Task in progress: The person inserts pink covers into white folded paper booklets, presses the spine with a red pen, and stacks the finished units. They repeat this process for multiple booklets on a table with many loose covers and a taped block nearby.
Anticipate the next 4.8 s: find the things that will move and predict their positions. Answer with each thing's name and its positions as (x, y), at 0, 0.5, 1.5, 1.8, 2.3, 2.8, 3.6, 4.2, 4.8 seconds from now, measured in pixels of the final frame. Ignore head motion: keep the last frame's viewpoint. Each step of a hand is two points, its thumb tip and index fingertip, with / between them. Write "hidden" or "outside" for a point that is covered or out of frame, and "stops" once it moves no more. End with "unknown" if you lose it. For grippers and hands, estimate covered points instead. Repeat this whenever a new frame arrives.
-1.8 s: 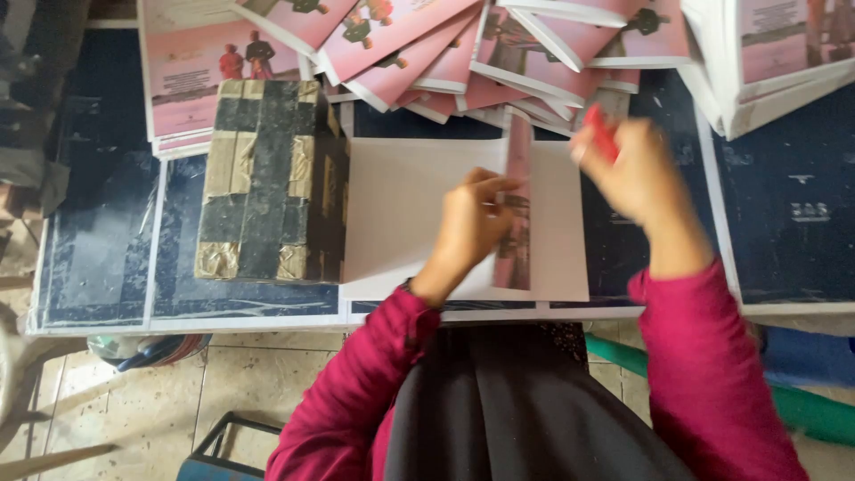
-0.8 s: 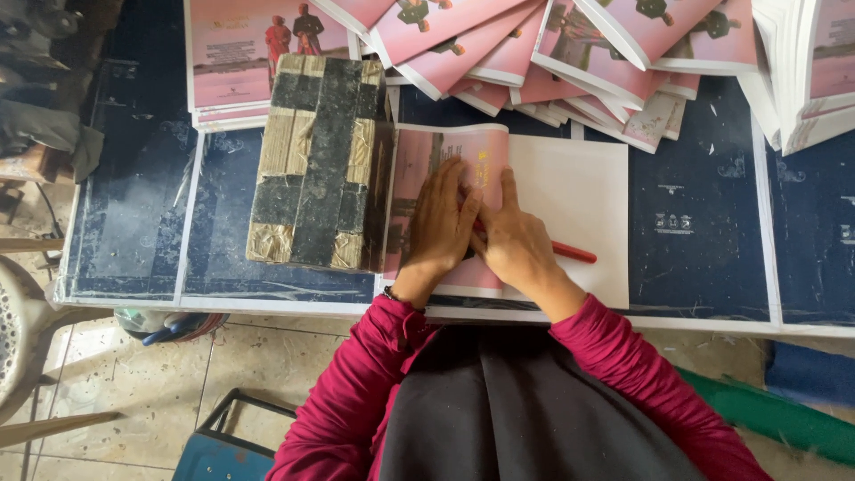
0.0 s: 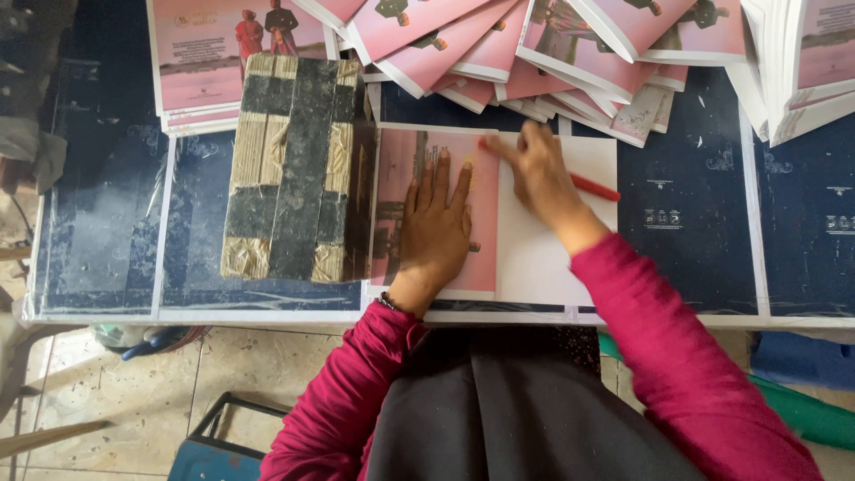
red pen: (550, 170) (550, 300) (747, 154) (776, 254) (737, 259) (732, 266) (523, 245) (548, 264) (540, 160)
pink printed cover sheet: (436, 211) (435, 210) outside stops
pink printed cover sheet: hidden hidden (493, 219) (493, 219) (493, 219) (495, 218) (441, 208) (431, 212) (433, 210)
left hand: (468, 205)/(469, 166) (464, 212)/(462, 164) (623, 228)/(607, 209) (621, 228)/(609, 202) (627, 229)/(612, 201) (622, 232)/(612, 196) (409, 225)/(413, 181) (473, 209)/(465, 169) (463, 211)/(460, 171)
right hand: (515, 153)/(490, 147) (516, 300)/(480, 293) (709, 97)/(701, 115) (744, 206)/(728, 199) (708, 211)/(688, 205) (701, 220)/(682, 213) (453, 239)/(461, 193) (519, 247)/(486, 221) (508, 135)/(487, 121)

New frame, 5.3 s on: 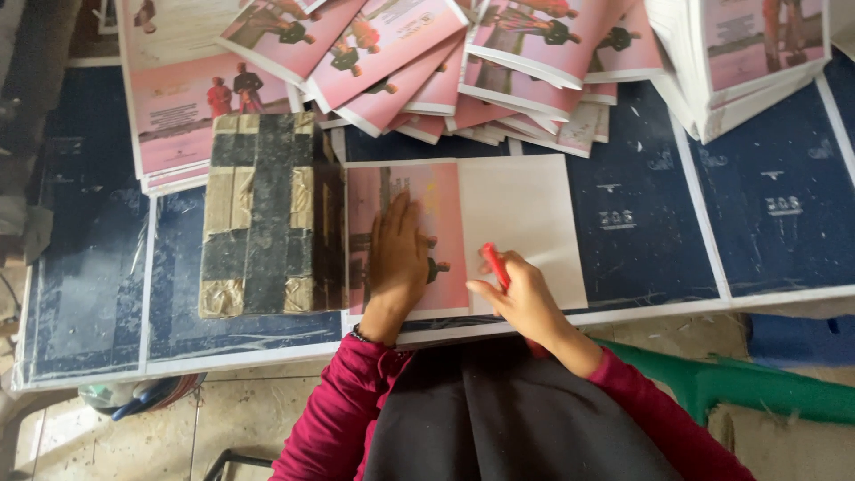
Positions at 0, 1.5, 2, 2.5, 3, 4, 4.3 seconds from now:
red pen: (513, 297) (665, 239) (501, 256) (476, 257) (504, 255) (516, 289) (504, 298)
pink printed cover sheet: (406, 238) (511, 78) stops
pink printed cover sheet: hidden (460, 235) (418, 230) (405, 239) stops
left hand: (424, 231)/(417, 203) (580, 224)/(562, 208) (367, 239)/(385, 209) (398, 268)/(405, 223) (439, 226)/(428, 189) (433, 235)/(423, 193) (424, 229)/(418, 198)
right hand: (468, 285)/(481, 272) (627, 210)/(614, 195) (440, 255)/(439, 206) (416, 258)/(414, 215) (457, 250)/(441, 222) (473, 295)/(447, 292) (463, 280)/(473, 264)

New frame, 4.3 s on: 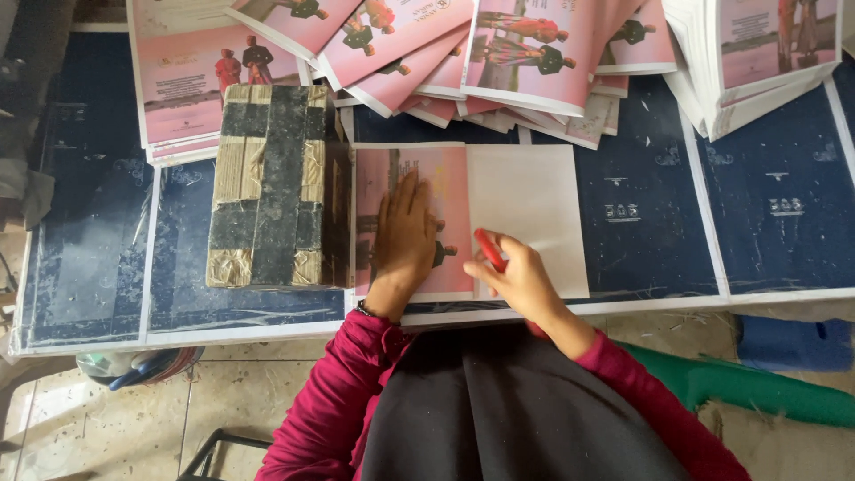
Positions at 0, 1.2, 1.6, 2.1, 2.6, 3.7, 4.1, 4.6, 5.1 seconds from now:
red pen: (509, 283) (740, 228) (541, 240) (482, 241) (522, 272) (508, 288) (632, 203) (715, 219) (677, 243)
pink printed cover sheet: (412, 220) (525, 26) (525, 26) (525, 26) (525, 26) (525, 26) hidden hidden hidden
pink printed cover sheet: hidden (459, 225) (457, 206) (419, 222) (415, 226) (413, 220) (507, 116) (532, 46) (532, 46)
left hand: (432, 212)/(427, 181) (589, 230)/(576, 207) (422, 225)/(439, 191) (401, 221)/(408, 196) (453, 220)/(437, 178) (423, 203)/(424, 182) (416, 207)/(416, 195) (580, 230)/(571, 210) (563, 219)/(568, 193)
right hand: (469, 264)/(479, 249) (709, 184)/(698, 171) (494, 230)/(495, 191) (421, 235)/(421, 198) (490, 261)/(462, 247) (473, 262)/(480, 240) (589, 173)/(604, 182) (684, 171)/(667, 162) (642, 198)/(629, 192)

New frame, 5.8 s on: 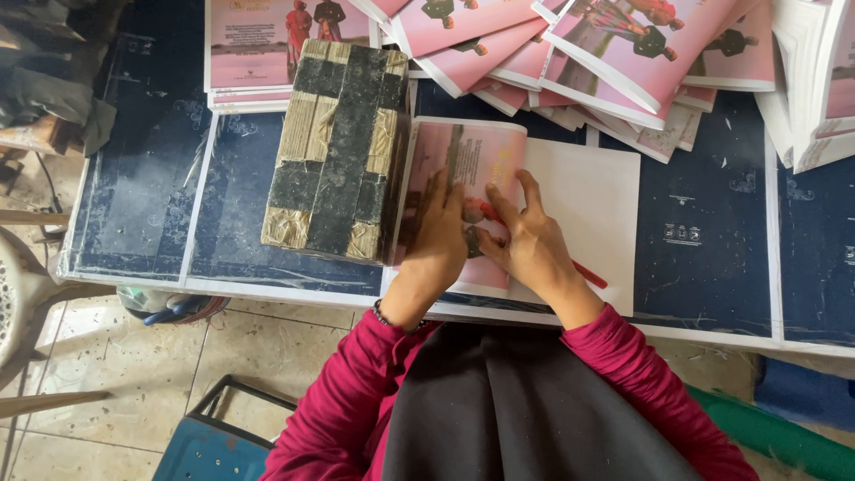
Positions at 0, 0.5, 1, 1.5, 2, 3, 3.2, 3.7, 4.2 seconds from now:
red pen: (542, 246) (556, 249) (574, 287) (568, 239) (542, 283) (848, 279) (840, 287) (720, 273) (551, 249)
pink printed cover sheet: (462, 204) (459, 208) (459, 207) (459, 209) (458, 207) (638, 39) stops
pink printed cover sheet: hidden hidden hidden hidden hidden (513, 218) (513, 218) (557, 219) (464, 204)
left hand: (456, 226)/(462, 189) (510, 210)/(491, 164) (494, 211)/(499, 171) (489, 208)/(486, 169) (474, 201)/(472, 170) (638, 245)/(628, 217) (648, 241)/(633, 213) (595, 222)/(618, 207) (434, 214)/(439, 194)
right hand: (484, 236)/(490, 192) (507, 228)/(497, 193) (530, 284)/(504, 269) (511, 208)/(512, 201) (512, 250)/(514, 249) (818, 220)/(810, 206) (819, 229)/(807, 214) (682, 228)/(674, 213) (475, 228)/(490, 183)

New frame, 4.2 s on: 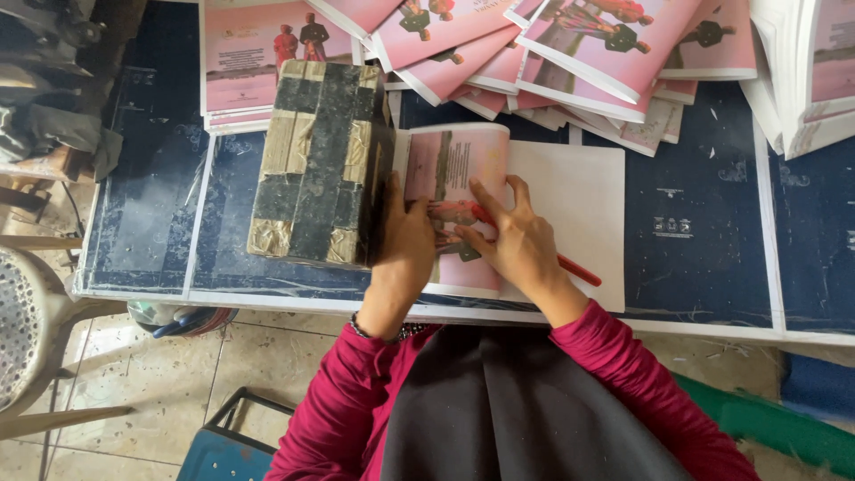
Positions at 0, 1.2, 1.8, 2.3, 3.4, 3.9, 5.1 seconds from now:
red pen: (536, 247) (560, 197) (551, 300) (642, 231) (695, 273) (530, 239) (558, 258)
pink printed cover sheet: (454, 208) (446, 212) (448, 216) (534, 124) (573, 51) stops
pink printed cover sheet: hidden hidden hidden hidden (565, 211) (450, 209) (448, 216)
left hand: (422, 219)/(426, 200) (476, 212)/(474, 174) (471, 216)/(469, 178) (437, 201)/(439, 194) (563, 217)/(587, 180) (422, 222)/(427, 192) (480, 213)/(477, 174)
right hand: (460, 231)/(473, 186) (516, 181)/(498, 172) (511, 277)/(501, 255) (589, 195)/(603, 202) (653, 234)/(651, 215) (460, 227)/(465, 181) (518, 253)/(496, 245)

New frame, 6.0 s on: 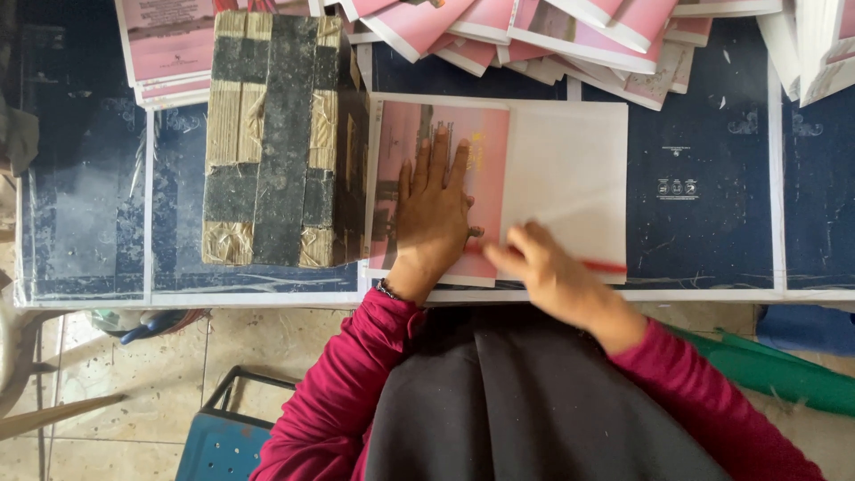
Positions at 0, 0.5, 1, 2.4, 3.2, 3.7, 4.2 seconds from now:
red pen: (550, 258) (540, 264) (742, 94) (782, 257) (673, 252) (645, 238) (691, 252)
pink printed cover sheet: (438, 190) (433, 191) outside outside stops
stack of white sheets: (506, 191) (506, 191) (506, 191) (608, 187) (532, 204) (502, 196) (494, 193)
left hand: (467, 195)/(465, 146) (454, 187)/(454, 155) (508, 185)/(516, 173) (432, 196)/(385, 159) (382, 256)/(392, 210) (533, 238)/(529, 219) (636, 229)/(628, 205)
right hand: (513, 258)/(479, 248) (500, 241)/(505, 220) (699, 24)/(723, 34) (736, 239)/(754, 252) (640, 231)/(656, 210) (616, 219)/(631, 199) (680, 214)/(673, 200)

